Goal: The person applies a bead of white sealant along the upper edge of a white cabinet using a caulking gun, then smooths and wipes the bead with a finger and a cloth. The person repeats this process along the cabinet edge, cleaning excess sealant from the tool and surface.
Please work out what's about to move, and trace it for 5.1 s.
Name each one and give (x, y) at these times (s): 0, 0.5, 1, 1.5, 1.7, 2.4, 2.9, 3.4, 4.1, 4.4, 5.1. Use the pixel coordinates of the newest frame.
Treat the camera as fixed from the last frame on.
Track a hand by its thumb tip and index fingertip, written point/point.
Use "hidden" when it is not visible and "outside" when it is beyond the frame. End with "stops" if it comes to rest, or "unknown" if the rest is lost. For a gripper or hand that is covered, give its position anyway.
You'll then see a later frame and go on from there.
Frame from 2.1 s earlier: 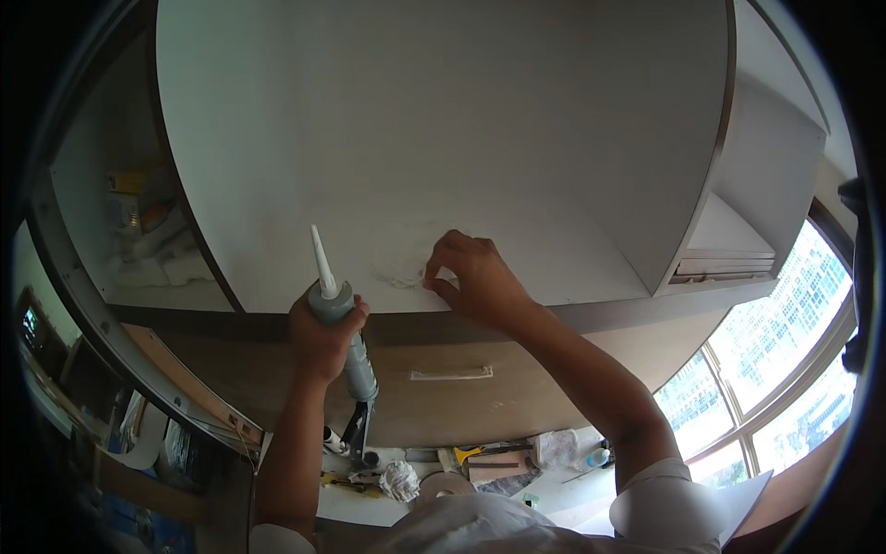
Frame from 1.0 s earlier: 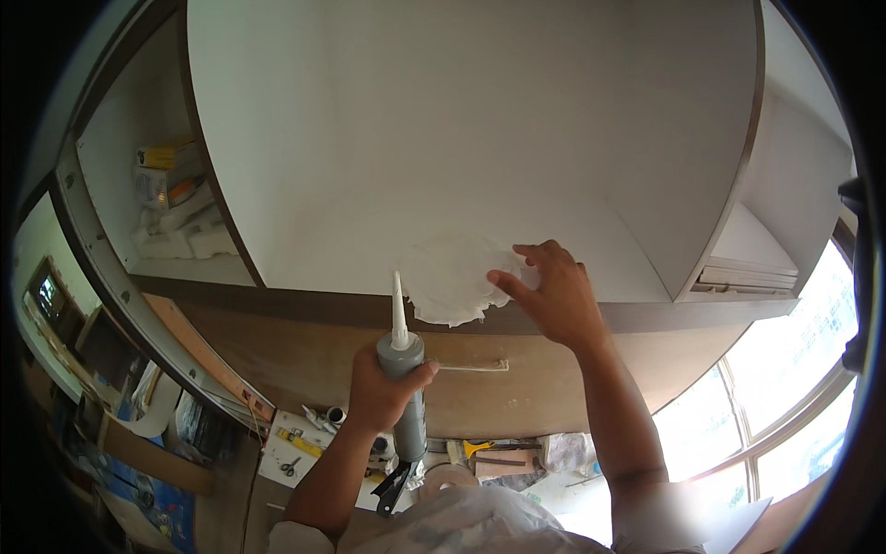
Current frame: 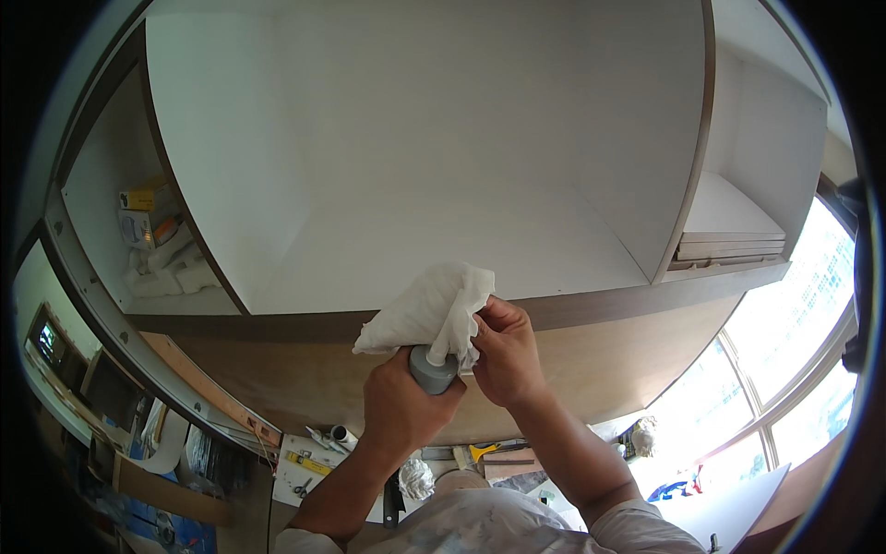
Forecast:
caulking gun with sealant cartridge: (433, 374) (423, 439) (395, 445) (347, 437) (390, 410) (494, 410) (458, 352) (502, 357) (458, 383) stops
white cloth: (432, 310) (436, 317) (414, 267) (368, 255) stops
left hand: (460, 375)/(435, 353) (461, 417)/(454, 406) (427, 437)/(424, 415) (363, 420)/(367, 392) (403, 415)/(408, 379) (499, 439)/(537, 394) (273, 278)/(330, 240) (367, 269)/(420, 259) (321, 297)/(347, 285) (289, 295)/(313, 277) (299, 287)/(323, 282)
right hand: (463, 317)/(455, 301) (463, 306)/(445, 291) (446, 238)/(416, 224) (464, 227)/(458, 219) (467, 296)/(463, 288) (512, 399)/(504, 368) (577, 510)/(550, 478) (534, 457)/(512, 444) (507, 481)/(477, 441) (603, 435)/(565, 419) (594, 424)/(563, 436)

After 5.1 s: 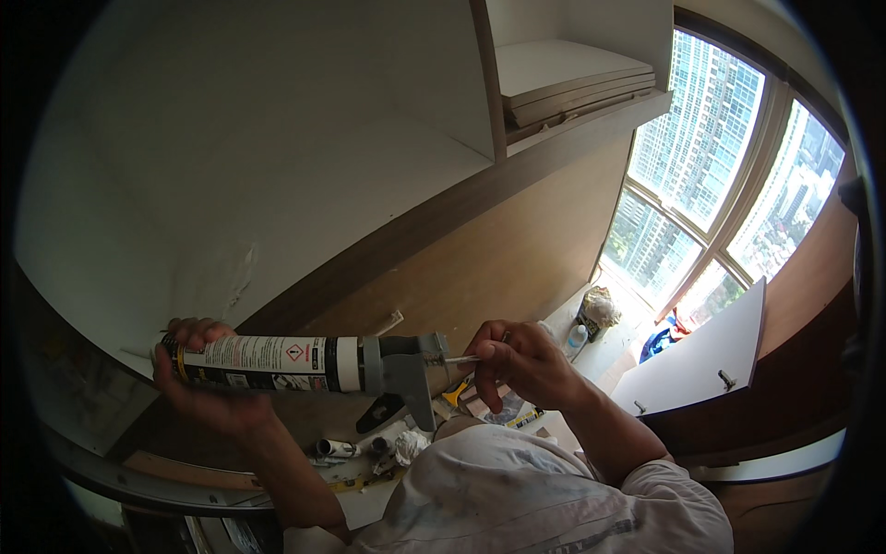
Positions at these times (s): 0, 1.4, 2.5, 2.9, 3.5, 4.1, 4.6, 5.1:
caulking gun with sealant cartridge: (307, 364) (327, 357) (380, 388) (391, 387) (355, 365) (299, 386) (269, 422) (278, 429)
left hand: (156, 347)/(172, 332) (175, 330)/(199, 330) (245, 393)/(240, 357) (255, 391)/(250, 354) (321, 332)/(290, 321) (318, 365)/(297, 364) (283, 403)/(256, 401) (294, 406)/(268, 410)
right hand: (485, 340)/(466, 364) (400, 432)/(394, 417) (458, 426)/(463, 437) (467, 425)/(471, 434) (440, 403)/(445, 403) (381, 364)/(386, 352) (281, 379)/(275, 369) (247, 392)/(222, 372)

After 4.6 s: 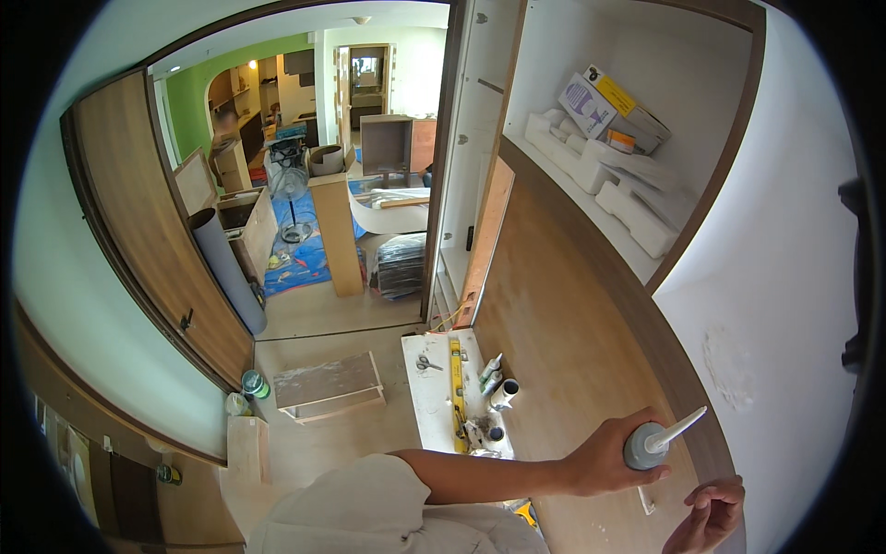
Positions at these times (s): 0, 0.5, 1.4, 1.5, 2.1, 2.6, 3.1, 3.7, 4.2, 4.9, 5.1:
caulking gun with sealant cartridge: (644, 449) (626, 445) (634, 456) (634, 455) (645, 459) (666, 427) (735, 396) (732, 383) (671, 428) (725, 400) (725, 397)
left hand: (666, 474)/(663, 437) (648, 468)/(644, 436) (652, 478)/(650, 447) (652, 476)/(650, 445) (660, 478)/(658, 451) (686, 450)/(683, 422) (768, 384)/(758, 374) (761, 374)/(741, 367) (691, 373)/(690, 366) (759, 375)/(746, 383) (761, 369)/(747, 379)
right hand: (703, 498)/(709, 490) (705, 471)/(722, 444) (692, 465)/(704, 442) (694, 464)/(703, 442) (712, 471)/(717, 446) (772, 480)/(775, 459) unknown

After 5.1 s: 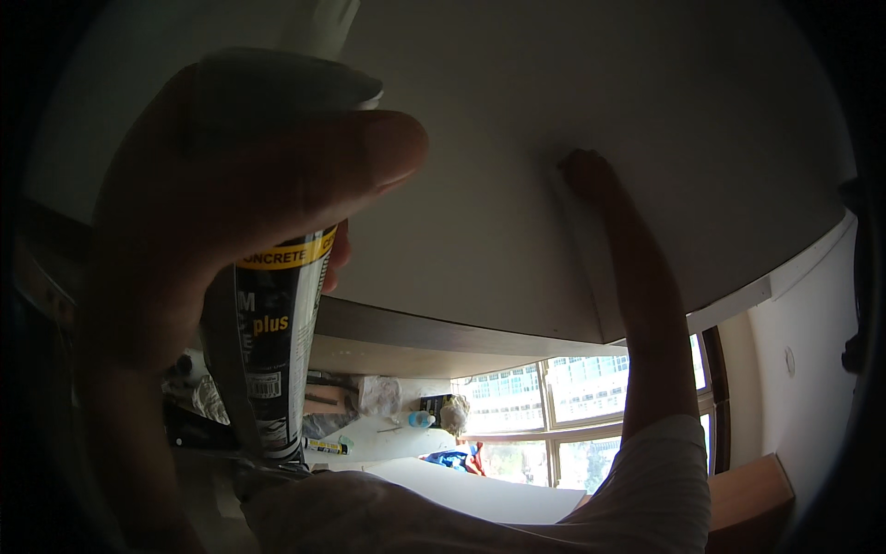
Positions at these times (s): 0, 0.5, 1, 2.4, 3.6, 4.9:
caulking gun with sealant cartridge: (274, 277) (280, 274) (270, 311) (290, 280) (270, 253) (261, 351)
left hand: (357, 113)/(334, 146) (339, 101)/(312, 153) (392, 91)/(354, 155) (346, 137)/(346, 147) (378, 84)/(360, 137) (322, 103)/(300, 162)
right hand: (569, 169)/(564, 165) (553, 157)/(556, 166) (550, 138)/(545, 143) (566, 143)/(565, 150) (544, 142)/(550, 137) (330, 180)/(309, 131)

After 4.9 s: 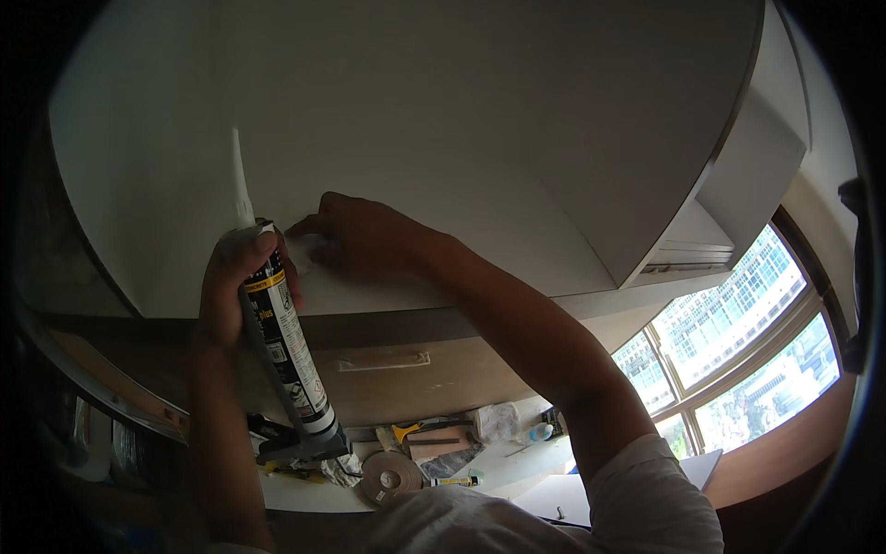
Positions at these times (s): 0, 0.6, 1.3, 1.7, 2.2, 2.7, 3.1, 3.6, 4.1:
caulking gun with sealant cartridge: (285, 349) (250, 343) (253, 355) (233, 340) (246, 352) (384, 315) (464, 306) stops
left hand: (262, 232)/(282, 255) (212, 205)/(236, 235) (223, 212)/(237, 243) (153, 219)/(193, 239) (170, 212)/(218, 238) (306, 173)/(349, 202) (389, 174)/(413, 206) (388, 186)/(408, 210) (407, 214)/(426, 216)
right hand: (319, 257)/(299, 235) (321, 268)/(313, 257) (314, 273)/(319, 262) (342, 276)/(339, 266) (321, 273)/(329, 256) (502, 401)/(495, 397) (501, 439)/(465, 385) (503, 423)/(474, 404) (485, 395)/(480, 404)

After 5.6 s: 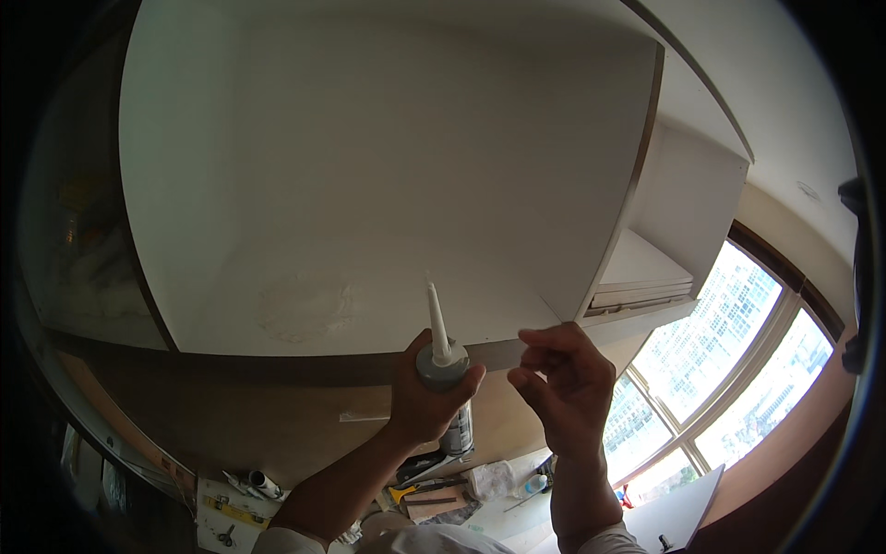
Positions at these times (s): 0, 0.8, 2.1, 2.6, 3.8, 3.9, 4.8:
caulking gun with sealant cartridge: (447, 388) (434, 401) (254, 371) (255, 367) (256, 363) (256, 364) (262, 372)
left hand: (479, 366)/(455, 357) (463, 403)/(436, 387) (287, 367)/(246, 338) (282, 360)/(254, 341) (288, 354)/(259, 331) (288, 357)/(257, 331) (293, 364)/(252, 334)
right hand: (505, 380)/(517, 346) (458, 354)/(463, 333) (507, 231)/(509, 227) (507, 230)/(508, 229) (511, 236)/(516, 235) (511, 239)/(516, 236) (506, 235)/(502, 231)

